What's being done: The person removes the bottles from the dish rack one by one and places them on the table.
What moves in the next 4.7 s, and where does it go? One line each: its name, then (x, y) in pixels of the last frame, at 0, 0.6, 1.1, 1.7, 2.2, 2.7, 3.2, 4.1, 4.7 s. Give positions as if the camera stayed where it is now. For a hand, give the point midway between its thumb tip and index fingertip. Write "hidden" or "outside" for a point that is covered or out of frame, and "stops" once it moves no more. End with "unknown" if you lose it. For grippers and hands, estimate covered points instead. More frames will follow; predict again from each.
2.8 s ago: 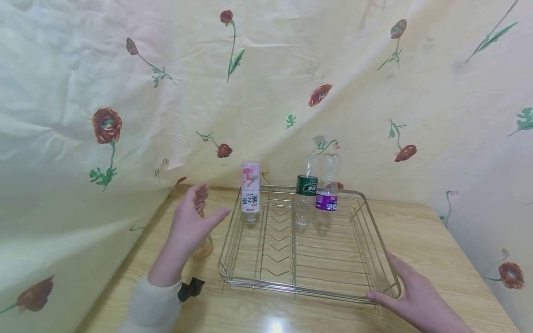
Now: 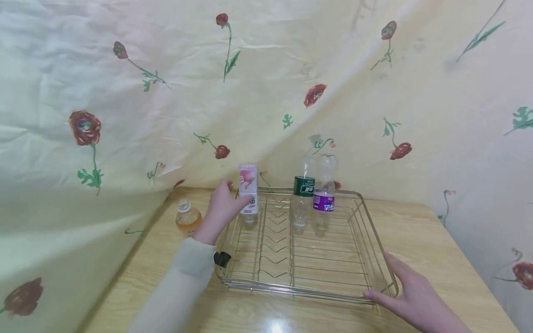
left hand: (250, 188) (254, 190) (260, 193) (261, 192) (261, 191) (263, 191) stops

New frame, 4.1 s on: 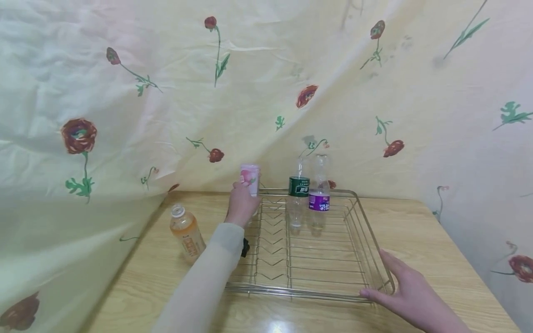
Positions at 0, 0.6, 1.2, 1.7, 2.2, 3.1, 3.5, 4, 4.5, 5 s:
pink and white peach tea bottle: (250, 192) (250, 189) (253, 188) (257, 191) (261, 195) (264, 198) (266, 204) (271, 209) (274, 214) (276, 217)
left hand: (259, 194) (261, 192) (263, 193) (265, 195) (267, 199) (269, 203) (272, 210) (275, 216) (277, 219) (279, 222)

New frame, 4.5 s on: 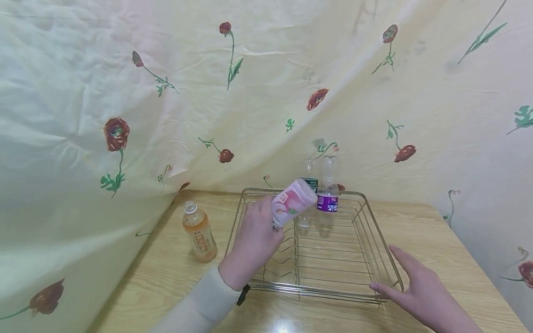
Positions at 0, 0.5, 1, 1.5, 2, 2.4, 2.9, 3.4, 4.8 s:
pink and white peach tea bottle: (282, 211) (285, 214) (290, 220) (292, 225) (294, 230) (298, 233) (304, 240) (310, 247) (318, 261)
left hand: (285, 217) (287, 219) (292, 226) (295, 229) (297, 233) (300, 235) (305, 239) (309, 247) (321, 254)
right hand: (391, 266) (387, 258) (380, 252) (374, 248) (362, 248) (359, 249) (351, 250) (345, 252) (336, 265)

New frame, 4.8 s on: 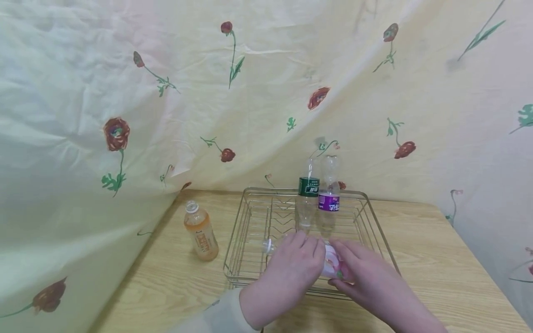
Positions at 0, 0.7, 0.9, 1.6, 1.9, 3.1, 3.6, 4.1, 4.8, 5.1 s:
pink and white peach tea bottle: (321, 258) (320, 258) (320, 257) (319, 252) (320, 248) (339, 235) (349, 229) (362, 226) (377, 221) (385, 219)
left hand: (324, 251) (328, 253) (328, 249) (322, 242) (319, 239) (302, 224) (297, 223) (291, 225) (284, 227) (279, 229)
right hand: (339, 262) (341, 262) (343, 262) (349, 262) (351, 259) (368, 252) (376, 244) (385, 241) (399, 239) (403, 237)

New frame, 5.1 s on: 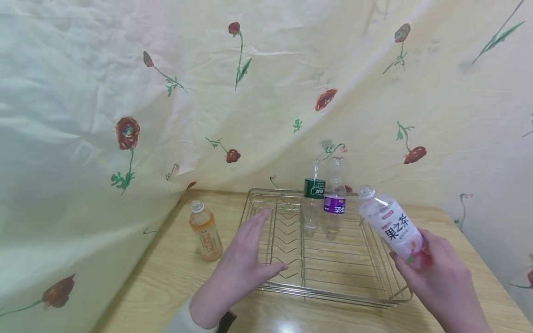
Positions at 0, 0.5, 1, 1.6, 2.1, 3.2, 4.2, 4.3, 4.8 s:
pink and white peach tea bottle: (395, 228) (406, 226) (414, 225) (423, 225) (425, 226) (427, 228) (429, 236) (429, 239) (430, 245)
left hand: (287, 239) (278, 241) (272, 243) (265, 245) (258, 250) (253, 253) stops
right hand: (413, 247) (419, 244) (425, 245) (431, 245) (430, 244) (431, 248) (435, 255) (436, 256) (436, 263)

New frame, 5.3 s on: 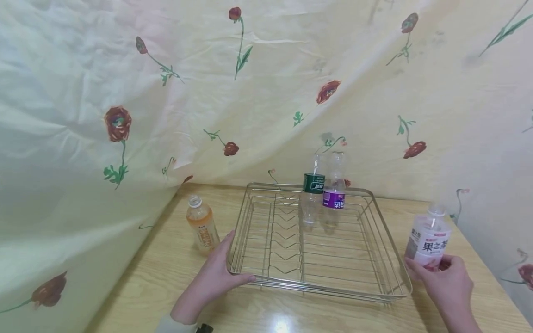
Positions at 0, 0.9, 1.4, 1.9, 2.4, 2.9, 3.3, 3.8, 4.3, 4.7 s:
right hand: (433, 258) (424, 263) (430, 264) (440, 258) (452, 253) (467, 244) (477, 238) (471, 232) (458, 222) (448, 215)

